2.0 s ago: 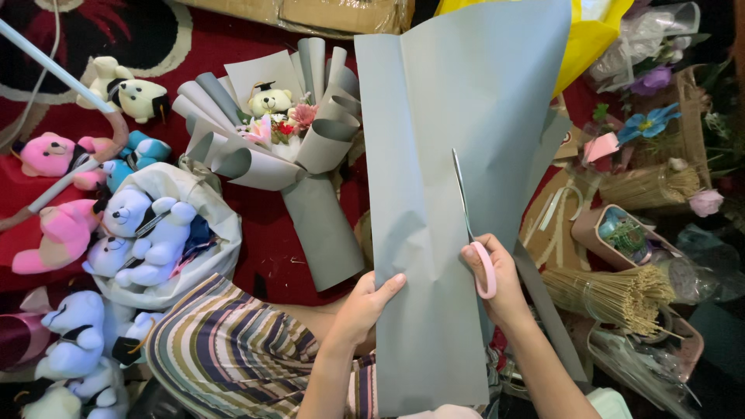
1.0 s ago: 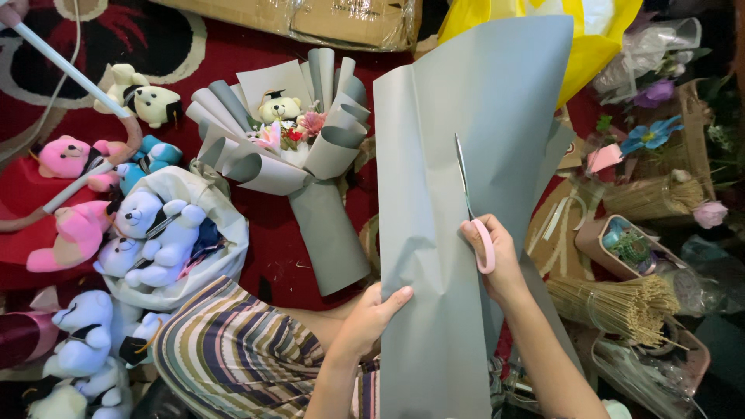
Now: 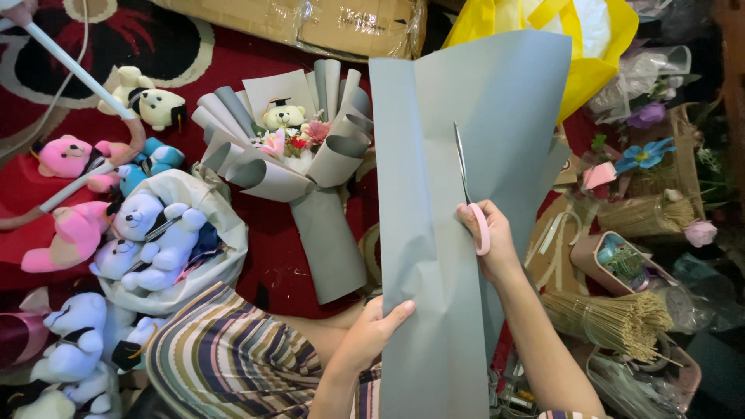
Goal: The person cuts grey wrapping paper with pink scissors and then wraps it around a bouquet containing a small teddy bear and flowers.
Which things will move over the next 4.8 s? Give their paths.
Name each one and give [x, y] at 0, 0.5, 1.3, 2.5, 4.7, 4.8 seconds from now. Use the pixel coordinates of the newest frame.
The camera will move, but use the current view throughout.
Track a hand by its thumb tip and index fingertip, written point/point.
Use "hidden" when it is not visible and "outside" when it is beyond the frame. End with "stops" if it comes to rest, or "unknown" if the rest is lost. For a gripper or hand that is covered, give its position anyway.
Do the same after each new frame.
pink-handled scissors: [469, 203] [464, 189] [456, 159] [443, 102] [725, 183] [724, 191]
grey wrapping paper sheet: [463, 198] [460, 200] [458, 203] [473, 199] [515, 228] [527, 236]
long creased grey paper strip: hidden hidden hidden [414, 239] [717, 210] [717, 210]
left hand: [413, 302]/[425, 296] [411, 303]/[423, 300] [406, 307]/[421, 308] [404, 322]/[419, 320] [523, 319]/[510, 306] [521, 321]/[515, 309]
right hand: [462, 206]/[470, 218] [455, 193]/[464, 203] [446, 161]/[462, 176] [432, 105]/[445, 120] [721, 196]/outside [707, 200]/outside

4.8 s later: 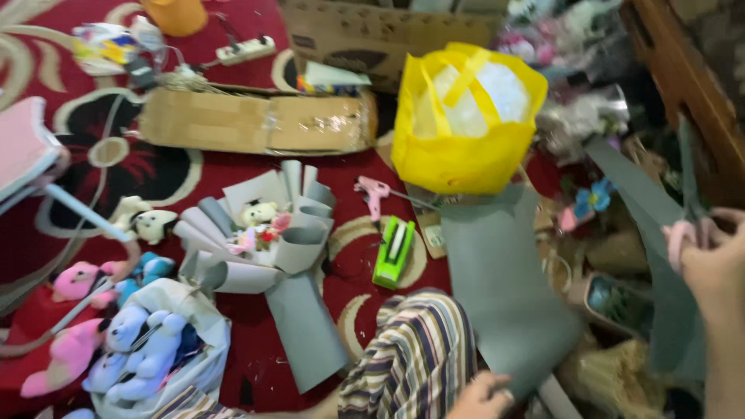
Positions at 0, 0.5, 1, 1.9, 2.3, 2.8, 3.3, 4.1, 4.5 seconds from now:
pink-handled scissors: [694, 216] [608, 275] [528, 311] hidden hidden hidden hidden hidden hidden
grey wrapping paper sheet: [503, 291] [508, 411] [436, 418] [406, 391] [355, 382] [403, 338] [481, 292] [458, 324] [444, 333]
left hand: [510, 390]/[508, 374] [435, 412]/[440, 412] outside [289, 385]/[295, 396] [218, 417]/[231, 416] [170, 370]/[200, 337] [384, 350]/[383, 333] [388, 349]/[393, 346] [387, 349]/[385, 332]
right hand: [680, 228]/[717, 219] [607, 285]/[614, 282] [539, 321]/[533, 329] outside/[492, 390] [479, 397]/[480, 396] [532, 336]/[532, 311] [591, 280]/[595, 279] [544, 321]/[551, 326] [548, 333]/[545, 337]

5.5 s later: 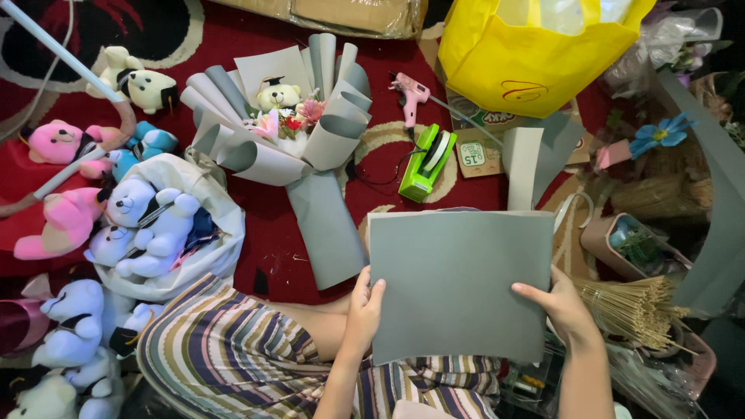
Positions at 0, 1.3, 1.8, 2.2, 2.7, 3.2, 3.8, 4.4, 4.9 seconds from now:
pink-handled scissors: hidden hidden hidden hidden hidden hidden [531, 254] [575, 263] [549, 362]
grey wrapping paper sheet: [459, 285] [464, 267] [463, 264] [463, 264] [465, 264] [457, 268] [405, 266] [400, 257] [400, 254]
left hand: [382, 279]/[388, 263] [395, 274]/[404, 271] [393, 270]/[401, 265] [398, 264]/[401, 282] [402, 265]/[401, 284] [387, 267]/[387, 291] [343, 271]/[350, 283] [343, 265]/[349, 272] [345, 265]/[353, 275]
right hand: [515, 285]/[523, 261] [525, 266]/[534, 243] [522, 265]/[531, 240] [512, 269]/[528, 246] [517, 267]/[532, 247] [520, 259]/[530, 241] [524, 274]/[535, 259] [580, 283]/[560, 271] [606, 371]/[527, 380]

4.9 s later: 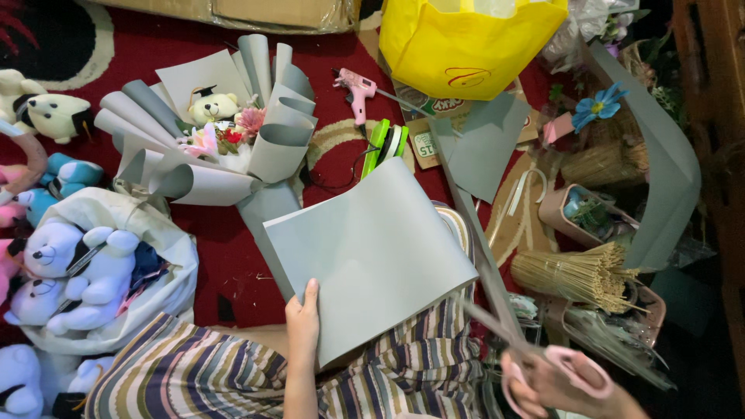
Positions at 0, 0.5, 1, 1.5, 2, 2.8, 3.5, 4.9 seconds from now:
pink-handled scissors: [524, 349] [517, 303] [517, 303] [517, 308] [510, 298] [513, 296] [512, 295] [517, 272]
grey wrapping paper sheet: [368, 258] [377, 255] [369, 246] [362, 245] [362, 247] [370, 256] [370, 254] [389, 280]
left hand: [312, 280]/[323, 287] [316, 281]/[325, 285] [306, 284]/[312, 306] [294, 287]/[299, 310] [292, 294]/[298, 279] [293, 297]/[296, 279] [291, 299]/[295, 285] [301, 306]/[310, 300]
right hand: [577, 351]/[506, 369] [573, 312]/[495, 318] [571, 316]/[504, 318] [567, 332]/[505, 318] [558, 313]/[510, 333] [556, 308]/[499, 323] [546, 306]/[497, 331] [551, 282]/[528, 315]

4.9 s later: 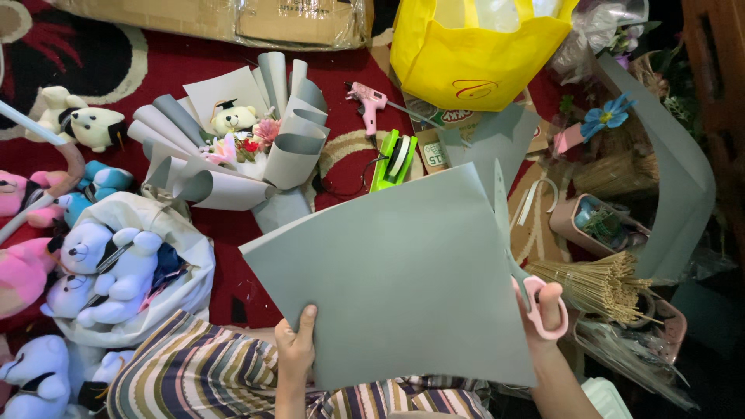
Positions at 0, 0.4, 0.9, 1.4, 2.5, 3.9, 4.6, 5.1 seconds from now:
pink-handled scissors: [519, 277] [516, 267] [531, 243] [517, 263] hidden [497, 273] stops
grey wrapping paper sheet: [396, 285] [394, 281] [370, 272] [372, 271] [360, 269] [367, 283] [334, 273] [335, 277]
left hand: [309, 307]/[318, 302] [312, 307]/[316, 327] [302, 306]/[299, 333] [298, 307]/[303, 300] [287, 301]/[299, 290] [318, 295]/[320, 293] [307, 306]/[323, 283] [310, 302]/[327, 322]
right hand: [553, 288]/[532, 321] [540, 276]/[484, 257] [515, 261]/[538, 226] [510, 272]/[521, 266] [445, 262]/[446, 244] [414, 287]/[414, 241] [329, 337]/[314, 296] [324, 351]/[307, 302]

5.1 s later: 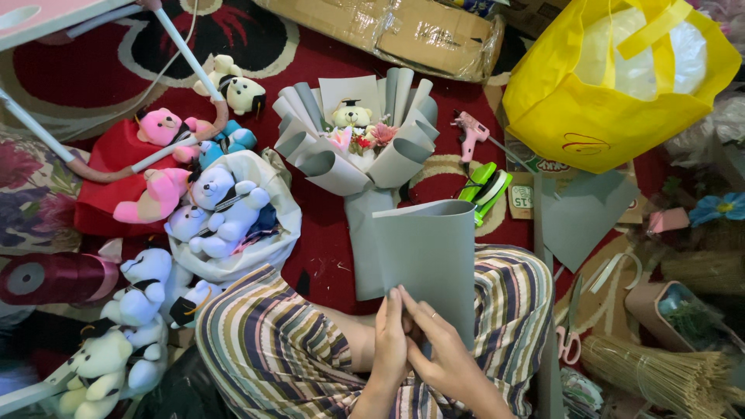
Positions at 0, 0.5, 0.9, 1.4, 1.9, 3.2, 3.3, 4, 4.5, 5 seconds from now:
pink-handled scissors: [570, 328] [570, 328] [570, 328] [570, 328] [570, 328] [580, 337] [596, 332] [424, 321] [439, 312] [448, 314]
grey wrapping paper sheet: [426, 274] [418, 281] [421, 277] [370, 249] [380, 255] [376, 238] [366, 239] [301, 249] [312, 244] [305, 243]
left hand: [394, 290]/[404, 313] [380, 285]/[392, 277] [394, 277]/[405, 284] [351, 244]/[341, 244] [362, 242]/[357, 248] [371, 256]/[373, 258] [363, 255]/[362, 256] [301, 269]/[302, 263] stops
right hand: [403, 336]/[398, 287] [450, 325]/[452, 273] [434, 304]/[447, 272] [376, 261]/[394, 246] [386, 267]/[397, 252] [585, 335]/[582, 345] [594, 340]/[596, 341] [465, 347]/[411, 342] [492, 324]/[427, 332] [498, 326]/[456, 349]

